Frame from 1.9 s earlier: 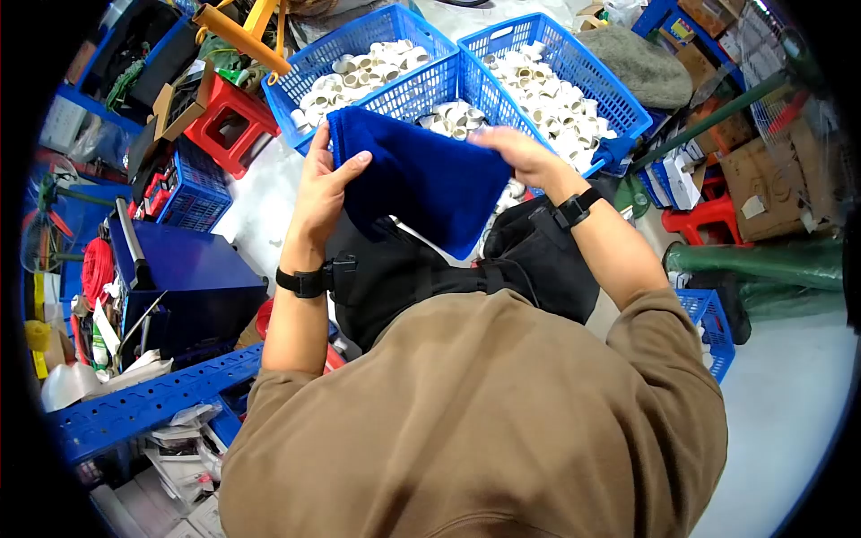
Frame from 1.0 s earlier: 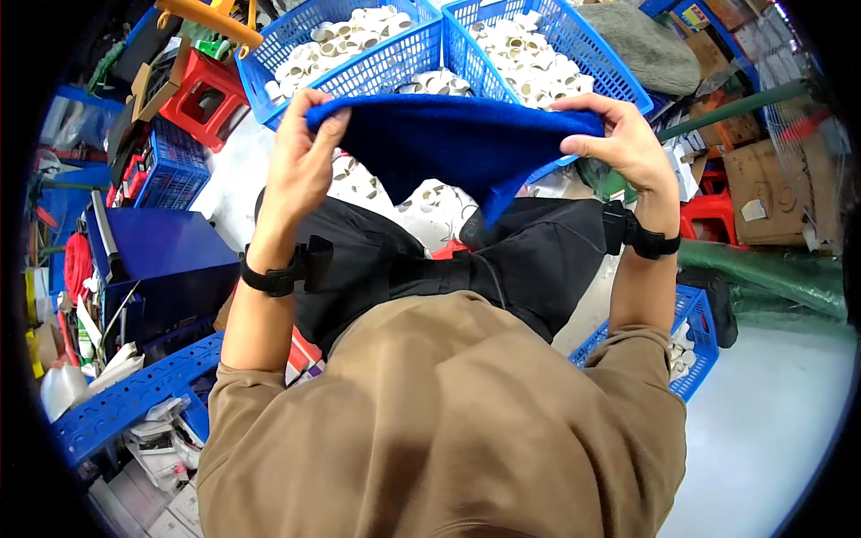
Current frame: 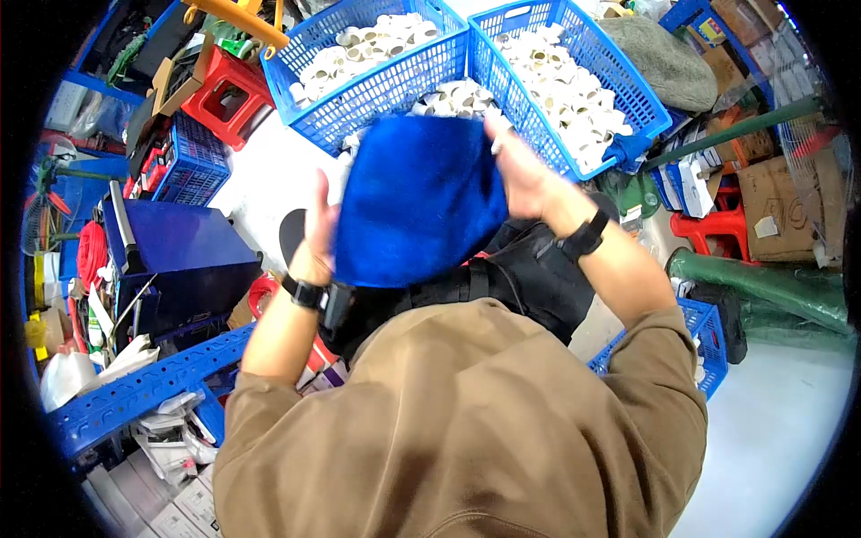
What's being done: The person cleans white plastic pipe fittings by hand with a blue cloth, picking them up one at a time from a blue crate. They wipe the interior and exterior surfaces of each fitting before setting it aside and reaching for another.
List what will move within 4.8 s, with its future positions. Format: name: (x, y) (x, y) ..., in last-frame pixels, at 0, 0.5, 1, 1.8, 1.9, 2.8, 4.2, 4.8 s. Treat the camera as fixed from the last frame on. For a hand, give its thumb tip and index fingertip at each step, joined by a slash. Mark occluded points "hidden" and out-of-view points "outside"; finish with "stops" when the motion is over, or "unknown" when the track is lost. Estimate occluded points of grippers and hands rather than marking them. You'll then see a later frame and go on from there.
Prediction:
blue cloth: (417, 199) (434, 191) (422, 91) (439, 105) (445, 104) (405, 107) (415, 138) (407, 148)
left hand: (315, 165)/(397, 173) (387, 197)/(394, 184) (316, 115)/(319, 50) (311, 135)/(305, 123) (313, 135)/(317, 119) (287, 134)/(300, 97) (285, 105)/(322, 97) (353, 119)/(403, 103)
right hand: (479, 118)/(438, 143) (468, 184)/(468, 146) (561, 78)/(551, 46) (579, 45)/(568, 33) (577, 45)/(567, 33) (557, 91)/(522, 51) (535, 92)/(528, 97) (462, 72)/(466, 50)

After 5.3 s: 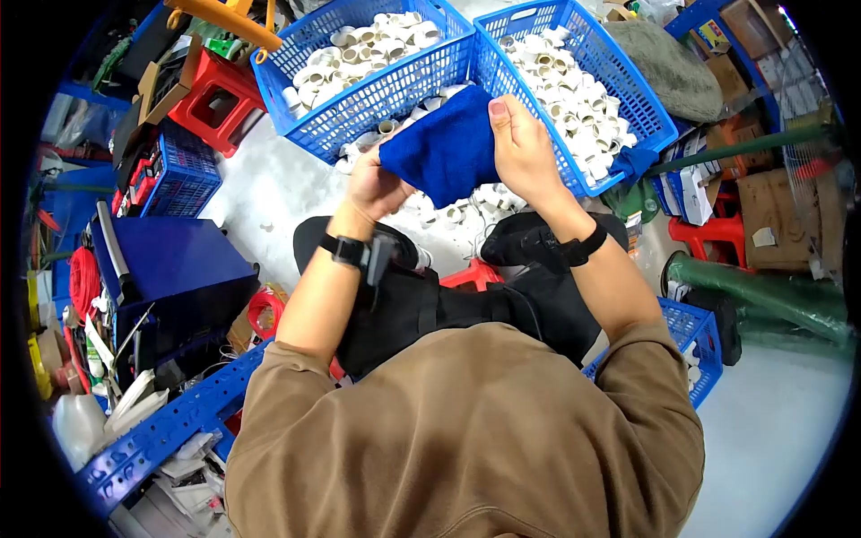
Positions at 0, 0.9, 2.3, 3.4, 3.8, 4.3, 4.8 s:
blue cloth: (444, 147) (390, 132) (308, 135) (540, 137) (522, 169) (467, 175) (457, 180)
short white pipe fitting: hidden hidden (343, 103) (589, 126) (555, 143) (505, 155) (474, 148)
left hand: (391, 137)/(420, 119) (388, 125)/(374, 132) (332, 121)/(303, 105) (519, 96)/(552, 111) (515, 116)/(539, 128) (447, 115)/(493, 128) (430, 118)/(474, 131)
right hand: (492, 100)/(498, 118) (449, 211)/(461, 200) (352, 138)/(361, 92) (581, 158)/(595, 98) (555, 174)/(567, 113) (503, 194)/(513, 117) (486, 180)/(486, 112)

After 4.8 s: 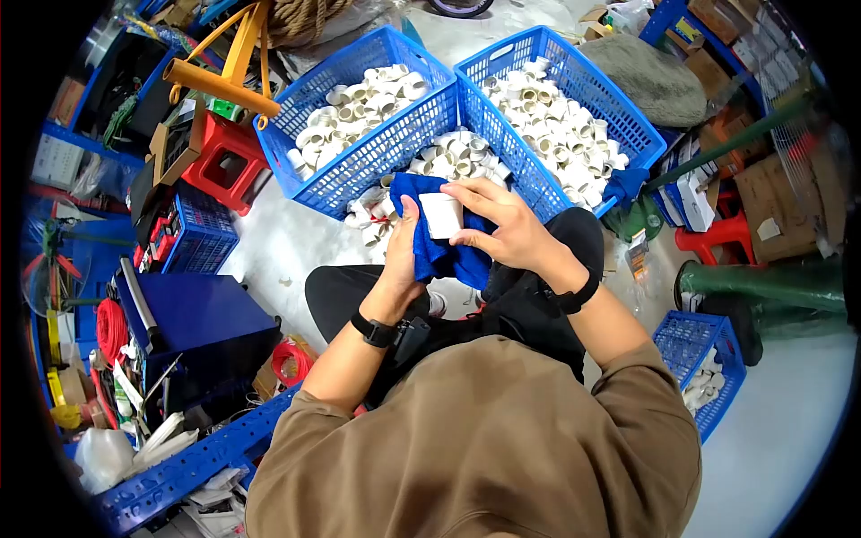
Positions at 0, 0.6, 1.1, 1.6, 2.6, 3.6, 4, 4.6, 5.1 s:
blue cloth: (435, 242) (432, 225) (435, 224) (419, 200) (396, 178) (372, 165) (363, 148) (370, 167) (387, 147)
white pipe elbow: hidden hidden hidden hidden hidden hidden (394, 162) (379, 160) (411, 147)
left hand: (402, 192)/(447, 193) (414, 185)/(447, 188) (415, 178)/(446, 184) (435, 187)/(423, 187) (379, 155)/(383, 151) (368, 155)/(368, 158) (366, 149)/(358, 140) (360, 147)/(387, 146) (403, 166)/(382, 121)
right hand: (456, 241)/(447, 182) (461, 239)/(458, 186) (462, 231)/(456, 182) (453, 229)/(450, 190) (474, 168)/(480, 174) (432, 230)/(432, 217) (394, 170)/(400, 155) (383, 175)/(371, 140) (409, 140)/(423, 139)

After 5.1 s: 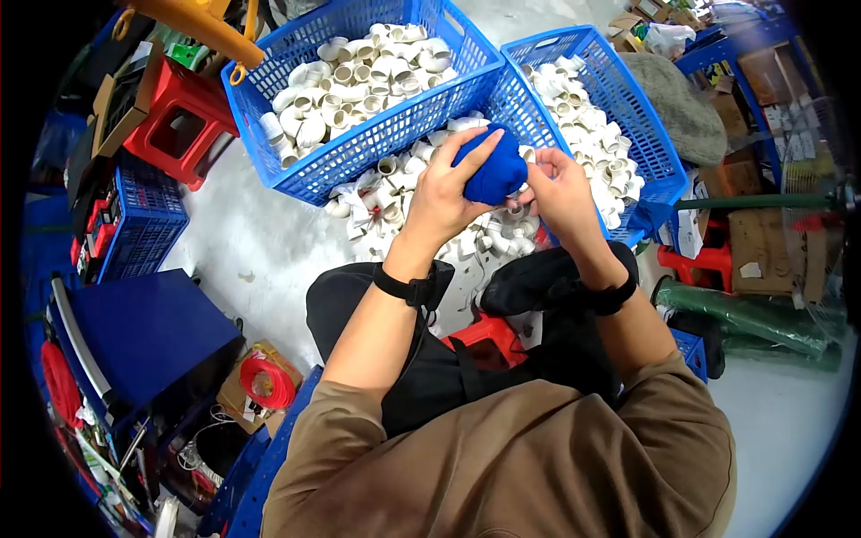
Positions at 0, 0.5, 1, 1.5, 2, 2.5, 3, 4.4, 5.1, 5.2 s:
blue cloth: (492, 167) (487, 208) (476, 215) (484, 204) (485, 217) (480, 171) (471, 201) (349, 170) (360, 136) (397, 133)
white pipe elbow: (521, 172) (507, 173) (504, 182) (498, 173) (509, 196) (495, 204) (444, 127) hidden hidden hidden
left hand: (502, 195)/(502, 128) (456, 146)/(502, 150) (466, 141)/(519, 152) (467, 155)/(500, 153) (485, 153)/(506, 162) (487, 149)/(486, 141) (432, 152)/(466, 147) (335, 154)/(336, 150) (358, 123)/(347, 109) (363, 121)/(397, 91)
right hand: (518, 161)/(524, 158) (517, 231)/(546, 125) (489, 225)/(536, 121) (504, 212)/(515, 130) (498, 234)/(508, 154) (496, 226)/(495, 157) (431, 149)/(445, 101) (404, 175)/(416, 156) (450, 160)/(442, 139) (463, 155)/(455, 128)

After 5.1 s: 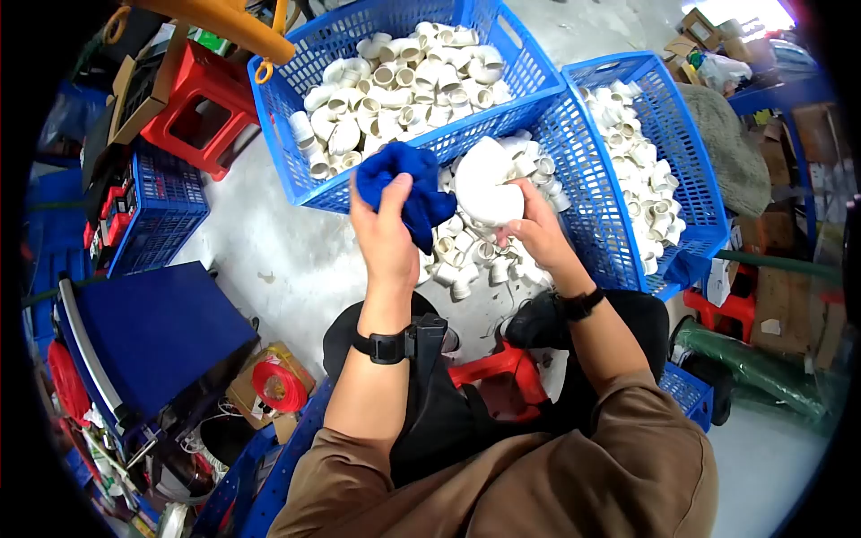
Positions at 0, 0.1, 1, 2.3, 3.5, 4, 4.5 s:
blue cloth: (406, 188) (458, 209) (529, 273) (519, 266) (528, 315) (510, 271) (531, 311)
large curved white pipe elbow: (486, 183) (508, 186) hidden (544, 241) (565, 294) (553, 256) (556, 264)
left hand: (405, 173)/(392, 150) (417, 195)/(459, 145) (550, 253)/(512, 211) (487, 226)/(526, 197) (514, 227)/(571, 228) (552, 261)/(498, 210) (495, 214)/(555, 217)
right hand: (506, 217)/(498, 188) (525, 225)/(519, 186) (542, 278)/(550, 259) (551, 270)/(564, 255) (609, 309)/(604, 250) (558, 263)/(551, 259) (558, 292)/(587, 245)

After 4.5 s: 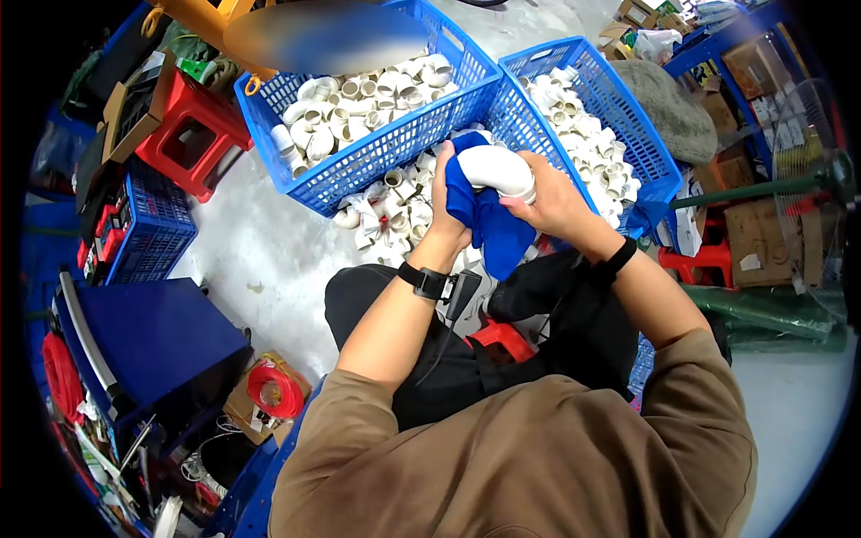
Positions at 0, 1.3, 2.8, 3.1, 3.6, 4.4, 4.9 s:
blue cloth: (487, 215) (466, 214) (539, 204) (575, 226) (629, 291) (566, 164) (561, 155)
large curved white pipe elbow: (496, 171) (467, 166) hidden hidden hidden hidden hidden
left hand: (442, 139)/(489, 139) (436, 145)/(473, 144) (523, 196)/(517, 178) (542, 211)/(541, 206) (633, 222)/(634, 220) (457, 254)/(449, 248) (452, 255)/(456, 246)
right hand: (503, 191)/(518, 153) (462, 192)/(476, 146) (553, 221)/(567, 170) (602, 269)/(619, 244) (650, 288)/(644, 246) (573, 153)/(567, 153) (566, 153)/(569, 162)

